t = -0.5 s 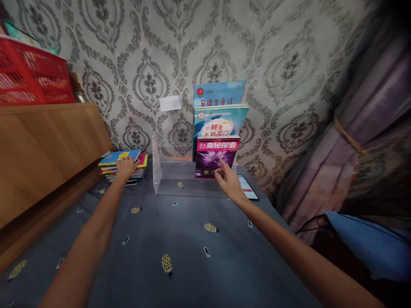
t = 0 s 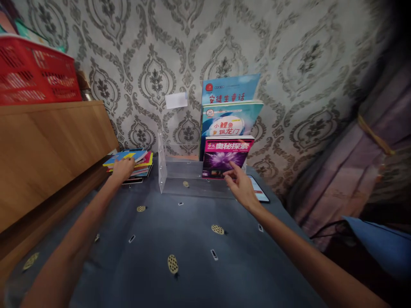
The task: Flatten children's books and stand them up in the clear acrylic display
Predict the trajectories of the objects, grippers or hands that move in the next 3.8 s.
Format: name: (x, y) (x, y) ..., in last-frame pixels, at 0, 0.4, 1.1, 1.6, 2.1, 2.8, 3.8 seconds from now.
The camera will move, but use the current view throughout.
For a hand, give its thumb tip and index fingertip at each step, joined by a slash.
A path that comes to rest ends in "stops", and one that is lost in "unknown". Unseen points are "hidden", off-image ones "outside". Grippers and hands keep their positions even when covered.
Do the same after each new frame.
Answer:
blue book with yellow label: (126, 158) (124, 168) (131, 211) (134, 216) (163, 237) (212, 244) (212, 245)
left hand: (133, 164)/(134, 163) (126, 182)/(129, 175) (115, 224)/(119, 210) (127, 209)/(128, 199) (158, 223)/(161, 208) (207, 226)/(208, 210) (210, 226)/(212, 209)
right hand: (225, 175)/(225, 160) (224, 177)/(225, 163) (221, 209)/(218, 196) (222, 217)/(215, 205) (221, 218)/(212, 206) (219, 220)/(210, 211) (222, 217)/(218, 206)

